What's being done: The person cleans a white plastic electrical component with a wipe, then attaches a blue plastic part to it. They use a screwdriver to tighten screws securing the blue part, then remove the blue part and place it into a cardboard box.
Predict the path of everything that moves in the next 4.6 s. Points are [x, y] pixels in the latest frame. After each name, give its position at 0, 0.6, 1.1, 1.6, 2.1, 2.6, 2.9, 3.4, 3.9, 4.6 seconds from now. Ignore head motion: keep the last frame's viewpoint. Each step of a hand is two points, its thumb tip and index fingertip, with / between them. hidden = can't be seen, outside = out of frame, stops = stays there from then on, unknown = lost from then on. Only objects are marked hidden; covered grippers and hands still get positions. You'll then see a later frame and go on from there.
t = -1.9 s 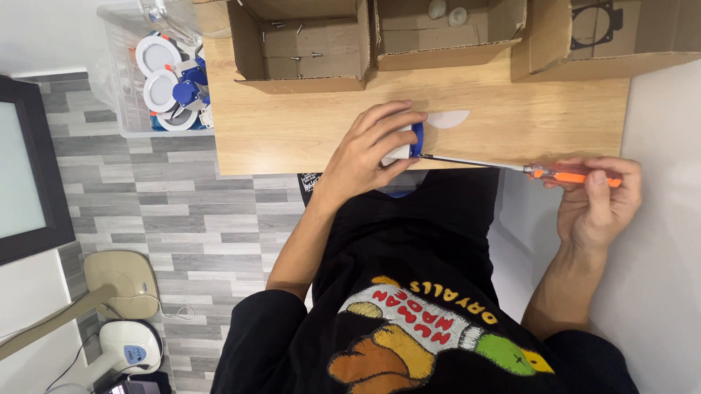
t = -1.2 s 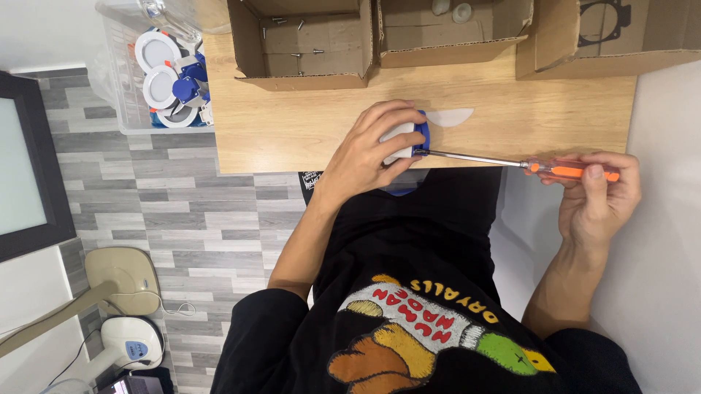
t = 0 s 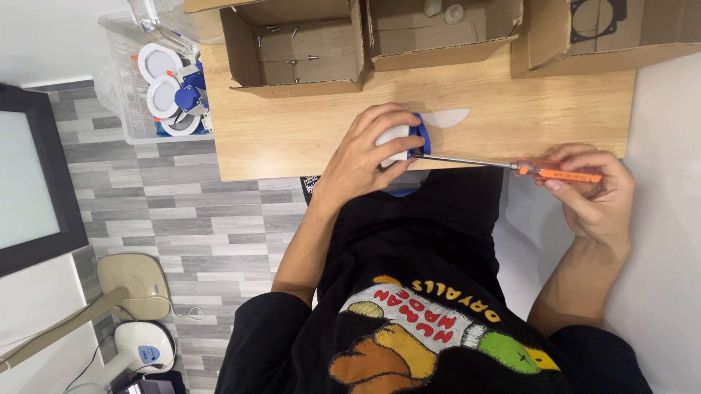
right hand: [547, 183]/[568, 169] [556, 169]/[558, 163] [558, 189]/[575, 164] [555, 183]/[568, 165] [565, 158]/[552, 171] [547, 184]/[573, 166] [563, 161]/[547, 168] [546, 184]/[568, 167] [554, 171]/[559, 164] [554, 166]/[555, 159]

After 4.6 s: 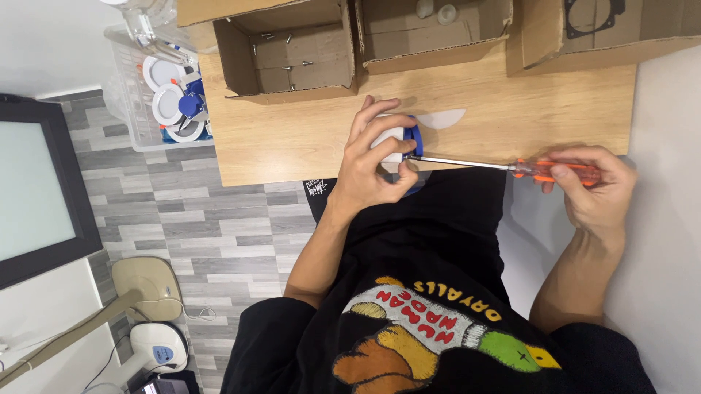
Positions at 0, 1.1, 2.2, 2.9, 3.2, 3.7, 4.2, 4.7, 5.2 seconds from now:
orange-handled screwdriver: [510, 167] [518, 165] [523, 146] [526, 127] [521, 124] [514, 116] [519, 106] stops
white plastic housing: [388, 147] [391, 146] [391, 145] [395, 142] [393, 148] [408, 145] [400, 131] stops
blue lidded socket with black back: [413, 140] [414, 140] [418, 145] [416, 147] [417, 149] [400, 151] [416, 175] [441, 198] [350, 176]
black rubber gasket: hidden hidden hidden hidden hidden hidden hidden [437, 188] [486, 140]
small metal screw: [407, 156] [410, 155] hidden [324, 49] stops
left hand: [401, 158]/[412, 153] [412, 155]/[412, 152] [378, 116]/[386, 118] [439, 184]/[427, 120] [436, 171]/[429, 123] [423, 173]/[413, 135] [428, 213]/[419, 163] [446, 236]/[441, 184] [363, 203]/[333, 159]
right hand: [553, 164]/[555, 157] [572, 175]/[577, 167] [579, 167]/[584, 158] [565, 150]/[579, 144] [558, 144]/[574, 136] [553, 136]/[559, 131] [489, 168]/[500, 156] [453, 175]/[454, 163] [526, 148]/[528, 141]

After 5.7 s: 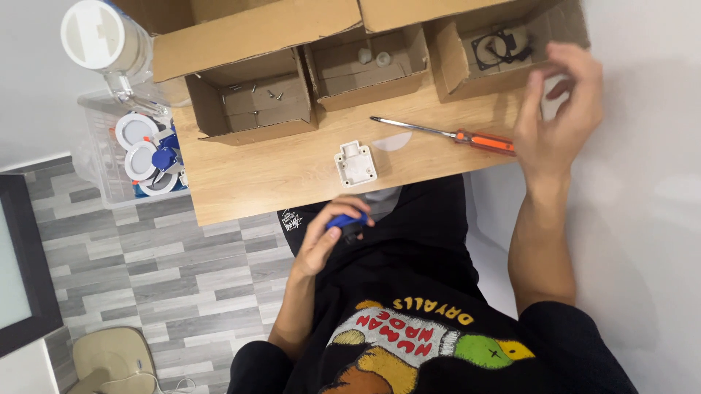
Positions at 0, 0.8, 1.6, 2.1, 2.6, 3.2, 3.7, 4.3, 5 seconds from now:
orange-handled screwdriver: [447, 134] [447, 134] [447, 134] [447, 134] [447, 134] [447, 134] [444, 133] [434, 167] [430, 200]
blue lidded socket with black back: [347, 224] [281, 253] hidden hidden [289, 236] [321, 230] [308, 188] [338, 179] [345, 211]
left hand: [338, 230]/[358, 217] [274, 240]/[278, 237] [298, 220]/[308, 220] [291, 204]/[300, 204] [278, 228]/[288, 224] [301, 222]/[317, 209] [338, 187]/[314, 168] [365, 184]/[350, 164] [370, 206]/[358, 198]
right hand: [544, 74]/[549, 56] [449, 197]/[451, 192] [417, 172]/[423, 175] [420, 184]/[424, 180] [438, 184]/[440, 180] [421, 184]/[417, 179] [423, 135]/[422, 131] [430, 167]/[420, 163] [416, 196]/[394, 199]

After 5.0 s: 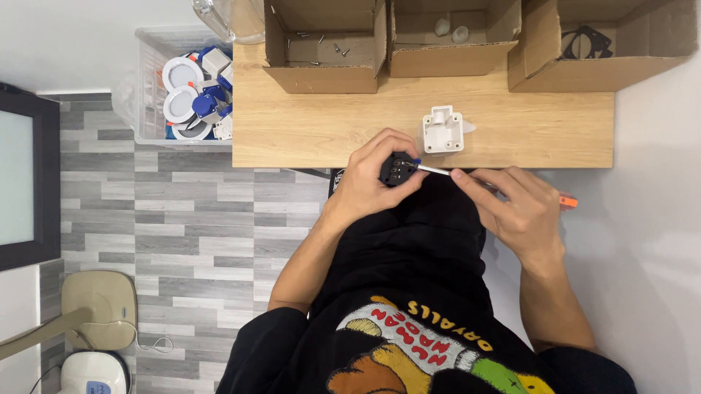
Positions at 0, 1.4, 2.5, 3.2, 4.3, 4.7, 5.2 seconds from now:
orange-handled screwdriver: [487, 184] [478, 198] [475, 207] [478, 195] [554, 131] [503, 109] [497, 101]
blue lidded socket with black back: [399, 169] [396, 181] [395, 180] [401, 166] outside outside outside
left hand: [426, 171]/[416, 158] [425, 177]/[416, 170] [424, 172]/[416, 169] [430, 176]/[421, 158] outside outside outside
right hand: [475, 173]/[452, 171] [466, 194]/[445, 190] [461, 201]/[440, 196] [463, 189]/[441, 186] [531, 124]/[531, 104] [487, 107]/[471, 97] [498, 106]/[475, 84]

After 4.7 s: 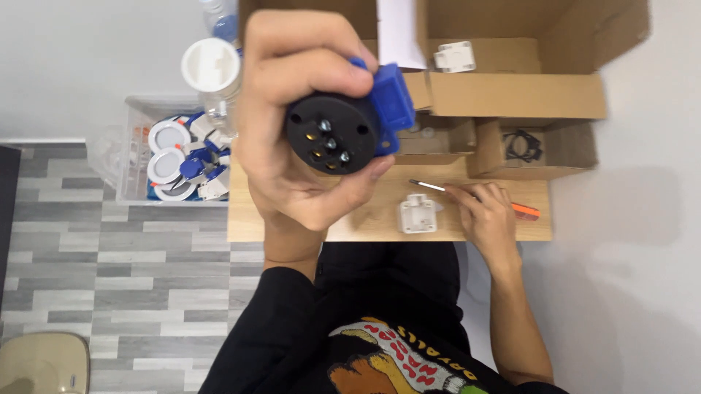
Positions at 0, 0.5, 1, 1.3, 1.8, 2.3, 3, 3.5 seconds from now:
blue lidded socket with black back: [348, 121] [106, 92] [437, 33] [506, 54] [493, 91] [474, 89] [478, 96] [473, 72]
left hand: [390, 145]/[359, 77] [43, 113]/[102, 26] [412, 1]/outside [501, 31]/[531, 8] [483, 33]/[520, 50] [454, 23]/[496, 87] [476, 51]/[522, 49] [493, 111]/[498, 1]
right hand: [461, 195]/[447, 188] [470, 196]/[450, 179] [464, 85]/[519, 20] [467, 75]/[525, 8] [474, 135]/[524, 54] [592, 75]/[522, 62] [434, 126]/[519, 48] [524, 116]/[552, 44]

